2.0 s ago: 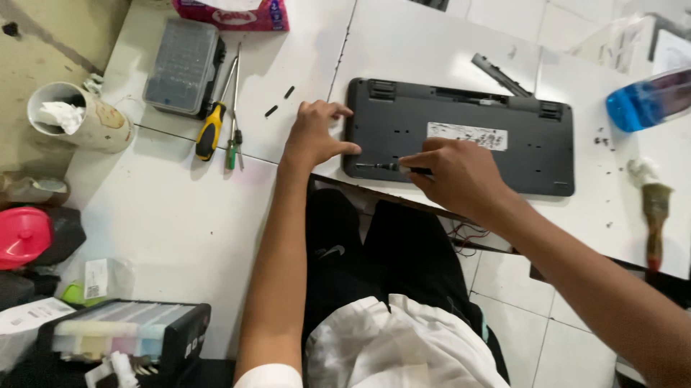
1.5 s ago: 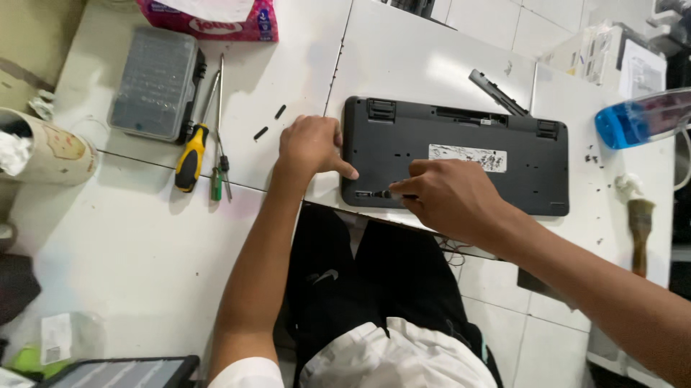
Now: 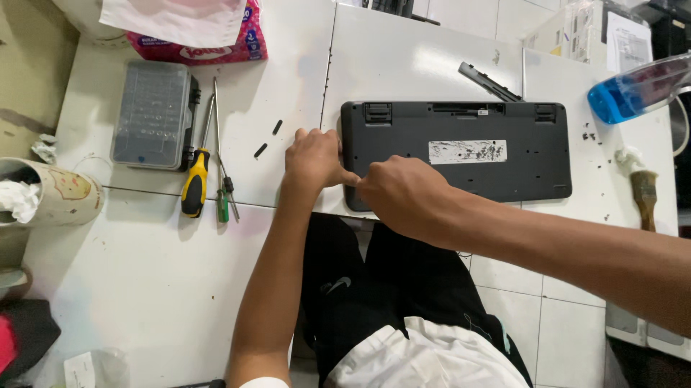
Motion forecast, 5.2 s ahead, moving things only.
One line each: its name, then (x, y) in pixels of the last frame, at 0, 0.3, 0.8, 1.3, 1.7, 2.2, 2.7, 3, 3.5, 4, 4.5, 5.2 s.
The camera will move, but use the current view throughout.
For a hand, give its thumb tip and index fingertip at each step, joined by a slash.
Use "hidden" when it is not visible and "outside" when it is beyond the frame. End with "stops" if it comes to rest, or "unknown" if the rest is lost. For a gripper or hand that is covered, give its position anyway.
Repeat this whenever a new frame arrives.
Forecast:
black and silver precision screwdriver: hidden hidden hidden hidden hidden (382, 199) (377, 204) (382, 199) (390, 191) hidden hidden (418, 198)
right hand: (380, 193)/(393, 206) (384, 199)/(394, 207) (374, 195)/(381, 196) (381, 204)/(384, 206) (370, 183)/(378, 195) (390, 208)/(396, 202) (399, 208)/(410, 213) (387, 203)/(388, 210) (399, 194)/(392, 185) (357, 213)/(357, 224) (371, 195)/(371, 199) (426, 200)/(423, 187)

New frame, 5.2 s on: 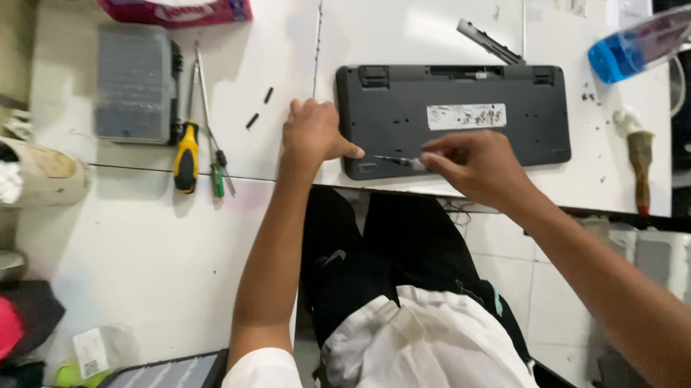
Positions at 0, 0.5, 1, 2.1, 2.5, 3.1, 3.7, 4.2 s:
black keyboard: (453, 120) (468, 120) stops
black and silver precision screwdriver: (416, 163) (505, 200) (526, 223) (539, 228) (566, 237) (563, 234) (597, 210) (576, 134)
small black rubber foot: (252, 121) (251, 112) hidden hidden hidden hidden (560, 158) (563, 160)
left hand: (359, 156)/(329, 123) (254, 121)/(247, 113) (243, 123)/(242, 118) (405, 158)/(407, 155) (541, 153)/(546, 152) (533, 152)/(534, 149) (549, 162)/(548, 156) (548, 161)/(545, 156)
right hand: (424, 165)/(421, 152) (518, 199)/(509, 195) (542, 226)/(535, 217) (547, 236)/(545, 226) (578, 242)/(571, 235) (575, 239)/(566, 232) (594, 222)/(598, 209) (565, 151)/(570, 157)

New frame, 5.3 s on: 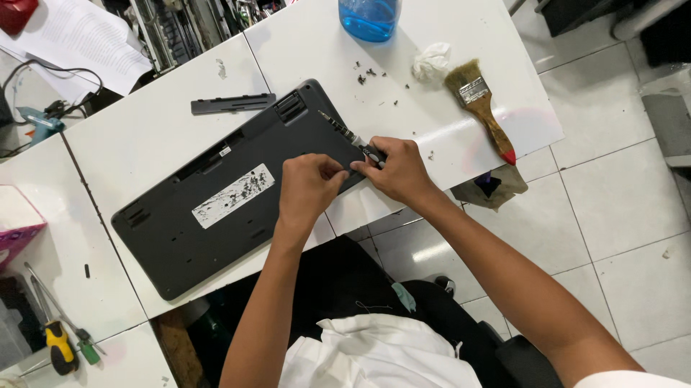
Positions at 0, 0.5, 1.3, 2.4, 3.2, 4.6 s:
black and silver precision screwdriver: (355, 140) (353, 129) (355, 125) (354, 128) (358, 127) (373, 122)
left hand: (342, 175)/(342, 169) (342, 177)/(340, 169) (340, 174)/(339, 166) (346, 170)/(335, 170) (342, 168)/(333, 158) (86, 265)/(83, 258)
right hand: (354, 163)/(372, 166) (357, 170)/(374, 164) (355, 169)/(373, 164) (355, 168)/(371, 165) (353, 163)/(375, 160) (368, 142)/(384, 162)

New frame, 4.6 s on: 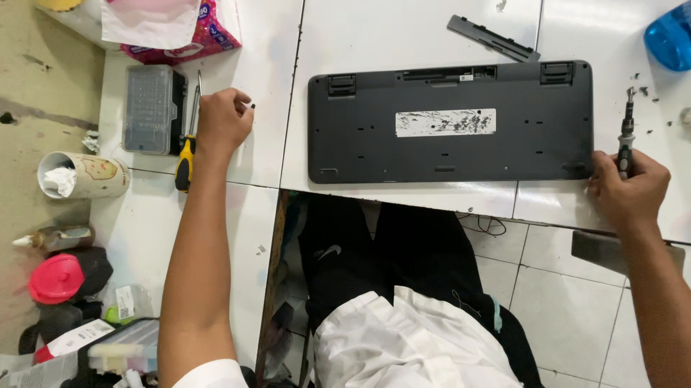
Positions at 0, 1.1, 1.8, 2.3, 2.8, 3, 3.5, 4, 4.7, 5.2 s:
black and silver precision screwdriver: (626, 138) (620, 142) (617, 142) (616, 144) (609, 146) (639, 149) (333, 144) (331, 135) (324, 132) (342, 117)
small black rubber foot: (252, 107) (248, 112) (329, 174) (329, 173) (329, 173) (329, 173) (325, 171) stops
left hand: (250, 111)/(250, 102) (248, 116)/(246, 116) (325, 174)/(331, 173) (326, 172)/(332, 171) (327, 173)/(318, 180) (326, 175)/(324, 169) (320, 177)/(314, 161) (315, 170)/(316, 160) (317, 172)/(308, 161) (317, 175)/(303, 154)
right hand: (595, 153)/(606, 179) (596, 156)/(609, 185) (595, 156)/(599, 179) (596, 158)/(599, 176) (591, 158)/(595, 176) (602, 153)/(610, 175) (341, 168)/(358, 170) (336, 163)/(352, 164) (332, 164)/(346, 162) (335, 144)/(345, 155)

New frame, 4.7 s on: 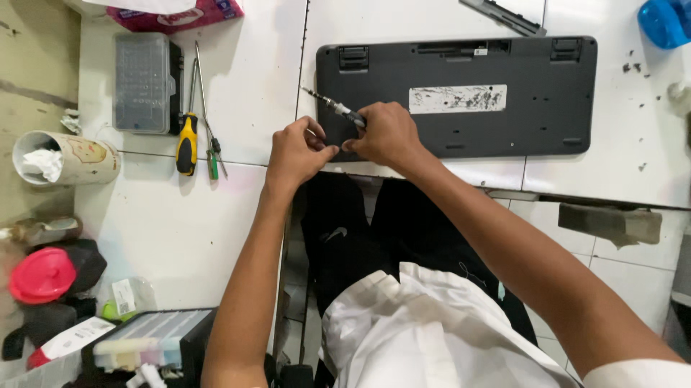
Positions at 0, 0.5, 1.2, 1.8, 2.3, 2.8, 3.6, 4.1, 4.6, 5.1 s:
black and silver precision screwdriver: (341, 109) (363, 92) (339, 115) (425, 82) (468, 82) (468, 81) (465, 81) stops
left hand: (333, 151)/(323, 139) (333, 153)/(315, 133) (331, 148)/(317, 137) (331, 145)/(308, 135) (334, 147)/(317, 135) (344, 152)/(322, 140) (338, 148)/(310, 136) (336, 145)/(311, 135) (341, 149)/(313, 140) (352, 151)/(319, 140)
right hand: (348, 142)/(364, 140) (355, 121)/(364, 132) (345, 142)/(365, 139) (419, 101)/(433, 110) (455, 95)/(478, 115) (457, 93)/(478, 112) (452, 98)/(475, 113) stops

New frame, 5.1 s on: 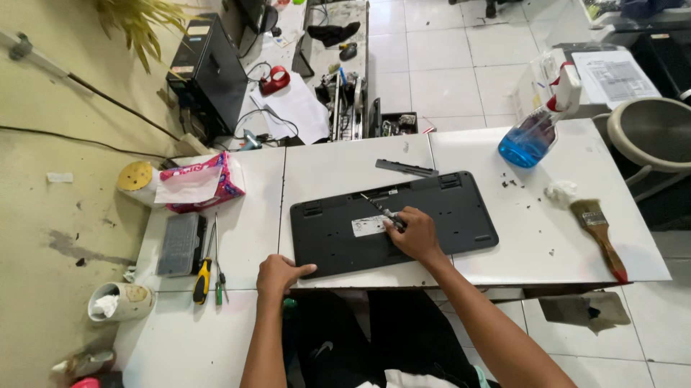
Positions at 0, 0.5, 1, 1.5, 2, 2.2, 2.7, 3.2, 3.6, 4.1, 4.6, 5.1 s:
black and silver precision screwdriver: (387, 212) (389, 211) (390, 211) (390, 212) (474, 213) (576, 210) (572, 217) (584, 225) (565, 227) (468, 231) (468, 236) (484, 239)
tiny screw: hidden hidden hidden hidden hidden hidden hidden hidden hidden (431, 219) (430, 222) (446, 224)
left hand: (315, 271)/(294, 267) (302, 272)/(293, 266) (301, 271)/(292, 268) (312, 272)/(295, 273) (307, 264)/(284, 258) (409, 222)/(410, 218) (518, 213)/(518, 208) (533, 211)/(540, 211) (503, 204)/(500, 198) (423, 215)/(422, 206) (428, 221)/(427, 213) (443, 224)/(444, 215)
right hand: (385, 224)/(401, 232) (386, 222)/(405, 230) (386, 221)/(405, 231) (386, 222)/(404, 229) (469, 218)/(472, 230) (566, 216)/(578, 232) (565, 222)/(578, 239) (574, 226)/(586, 247) (559, 226)/(560, 237) (474, 238)/(467, 227) (475, 244)/(469, 230) (490, 247)/(484, 232)

